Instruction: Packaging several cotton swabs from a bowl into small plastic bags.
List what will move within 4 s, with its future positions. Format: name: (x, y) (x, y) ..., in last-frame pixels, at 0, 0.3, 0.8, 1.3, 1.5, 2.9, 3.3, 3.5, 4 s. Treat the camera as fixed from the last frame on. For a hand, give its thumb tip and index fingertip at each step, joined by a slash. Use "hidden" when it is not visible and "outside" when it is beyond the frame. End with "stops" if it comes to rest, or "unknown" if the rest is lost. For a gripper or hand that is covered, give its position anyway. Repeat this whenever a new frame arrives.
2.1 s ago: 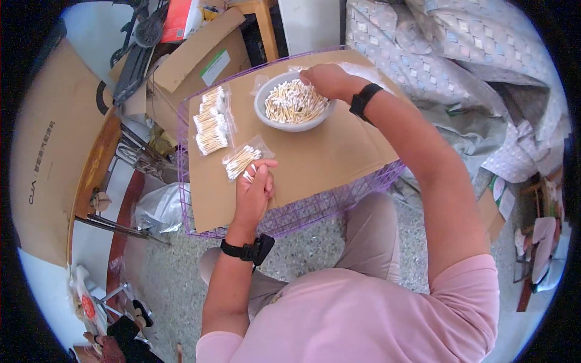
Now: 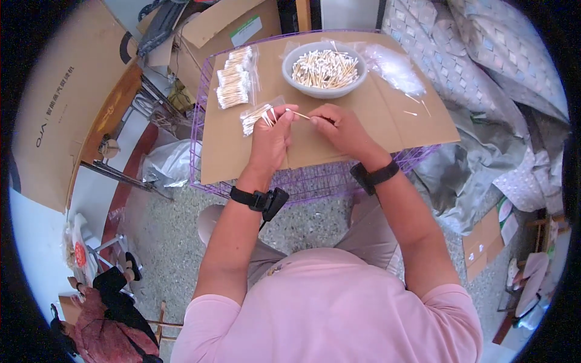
bunch of cotton swabs: (270, 119) (277, 120) (278, 120) (292, 122) (280, 120) (273, 120) stops
wooden cotton swab: (301, 115) (305, 118) (311, 115) (316, 115) (314, 122) (306, 120) stops
left hand: (289, 113)/(294, 109) (297, 117)/(301, 113) (299, 117)/(301, 115) (311, 124)/(312, 123) (306, 118)/(305, 118) (296, 116)/(297, 116) stops

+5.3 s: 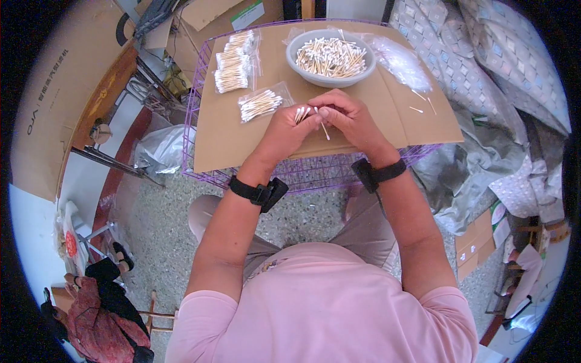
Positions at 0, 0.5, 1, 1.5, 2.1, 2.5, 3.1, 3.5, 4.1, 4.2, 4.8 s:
bunch of cotton swabs: (301, 114) (303, 115) (292, 110) (287, 110) (285, 109) (289, 110) (296, 113) (297, 113) (298, 113) (298, 114) (290, 123)
wooden cotton swab: (324, 128) (320, 120) (323, 106) (318, 109) (316, 107) (319, 109) (321, 111) (321, 112) (322, 112) (322, 112) hidden
left hand: (319, 116)/(315, 125) (321, 120)/(321, 122) (313, 114)/(315, 113) (307, 109)/(312, 110) (305, 107)/(310, 107) (309, 109)/(313, 109) (313, 113)/(316, 111) (314, 114)/(316, 112) (315, 114)/(316, 111) (316, 115)/(317, 111) (305, 121)/(317, 127)
right hand: (322, 112)/(314, 107) (329, 102)/(328, 103) (333, 97)/(333, 98) (329, 102)/(330, 104) (325, 106)/(326, 105) (325, 106)/(327, 108) (325, 107)/(326, 108) (325, 107)/(326, 109) (325, 109)/(326, 108) (325, 108)/(326, 107) (306, 117)/(298, 101)

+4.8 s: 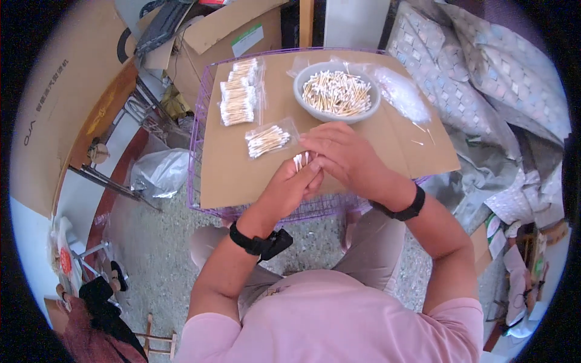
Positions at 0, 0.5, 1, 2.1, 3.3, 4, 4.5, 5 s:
bunch of cotton swabs: (300, 162) (282, 157) (282, 163) (286, 226) (302, 261) (260, 268) (243, 269) (246, 278)
wooden cotton swab: hidden hidden hidden (320, 229) (325, 256) (288, 257) (261, 256) (275, 270)
left hand: (315, 161)/(326, 167) (298, 151)/(311, 151) (298, 157)/(310, 157) (313, 223)/(315, 223) (319, 261)/(325, 257) (287, 266)/(295, 260) (259, 264)/(268, 263) (254, 274)/(276, 277)
right hand: (318, 160)/(311, 143) (346, 103)/(341, 97) (325, 114)/(325, 109) (327, 236)/(325, 233) (324, 261)/(323, 257) (297, 266)/(295, 261) (277, 250)/(270, 244) (282, 261)/(277, 259)

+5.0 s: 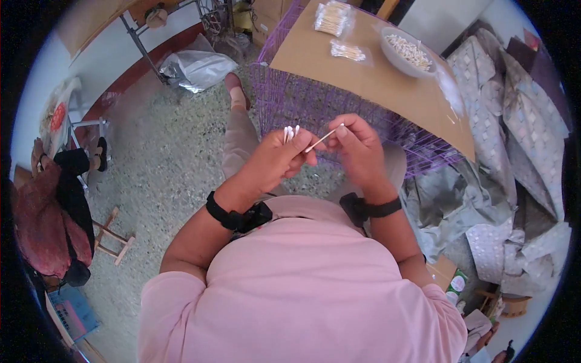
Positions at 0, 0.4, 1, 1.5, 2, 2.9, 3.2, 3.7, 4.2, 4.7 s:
bunch of cotton swabs: (290, 134) (288, 128) (308, 135) (325, 132) (342, 148) (316, 108) (322, 108) (326, 122) stops
wooden cotton swab: (324, 138) (331, 136) (338, 147) (350, 146) (346, 138) (339, 124) (345, 120) (342, 127) (345, 139) (341, 127)
left hand: (306, 130)/(319, 148) (320, 130)/(324, 129) (337, 140)/(339, 139) (347, 137)/(350, 142) (355, 155)/(353, 166) (341, 117)/(345, 118) (348, 115)/(350, 116) (345, 125)/(346, 134) (341, 130)/(343, 137) (343, 128)/(349, 129)
right hand: (339, 128)/(332, 127) (342, 142)/(340, 142) (335, 158)/(341, 155) (352, 156)/(347, 158) (363, 145)/(360, 141) (340, 138)/(337, 140) (343, 133)/(345, 135) (345, 142)/(349, 143) (353, 142)/(354, 138) (355, 136)/(356, 135)

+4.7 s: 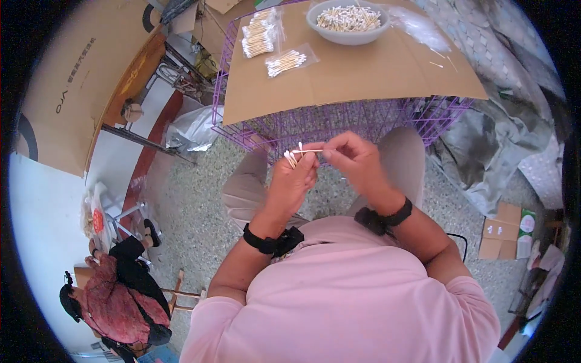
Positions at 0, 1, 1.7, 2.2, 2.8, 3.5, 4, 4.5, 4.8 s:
bunch of cotton swabs: (292, 158) (259, 70) (275, 69) (292, 63) (292, 64) (294, 64) (299, 64) (313, 66) (292, 72)
wooden cotton swab: hidden hidden hidden (334, 48) (317, 61) (322, 63) (327, 59) (330, 57) (317, 72)
left hand: (309, 153)/(321, 147) (272, 60)/(282, 58) (288, 61)/(297, 63) (306, 62)/(311, 61) (308, 61)/(312, 60) (309, 60)/(313, 59) (313, 63)/(316, 63) (326, 71)/(320, 70) (312, 69)/(313, 68)
right hand: (327, 152)/(330, 150) (332, 22)/(334, 23) (345, 8)/(348, 6) (347, 53)/(348, 52) (323, 64)/(324, 64) (328, 67)/(330, 66) (334, 60)/(335, 57) (329, 57)/(327, 59) (322, 73)/(323, 75)

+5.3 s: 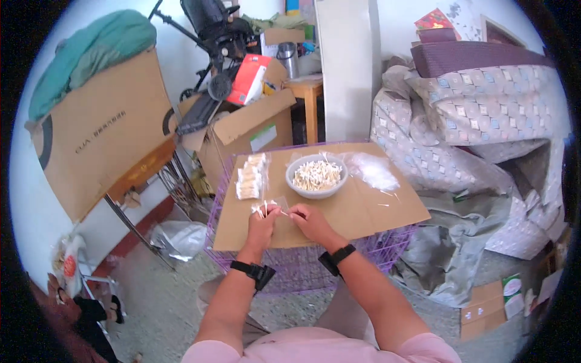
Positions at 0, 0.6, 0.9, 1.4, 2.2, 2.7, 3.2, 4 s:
bunch of cotton swabs: (262, 211) (263, 214) (268, 216) (267, 217) (288, 196) (301, 199) stops
wooden cotton swab: (285, 213) (285, 214) (287, 216) (286, 219) (300, 202) (310, 194) hidden hidden
left hand: (279, 210)/(279, 210) (278, 211)/(281, 210) (280, 213)/(285, 213) (279, 214)/(286, 216) (296, 192)/(305, 195) (309, 198)/(317, 202) stops
right hand: (292, 216)/(292, 213) (292, 217)/(292, 215) (295, 219)/(296, 217) (291, 223)/(292, 221) (332, 201)/(332, 199) (334, 171)/(331, 168) (337, 168)/(340, 167) (337, 178)/(338, 177)

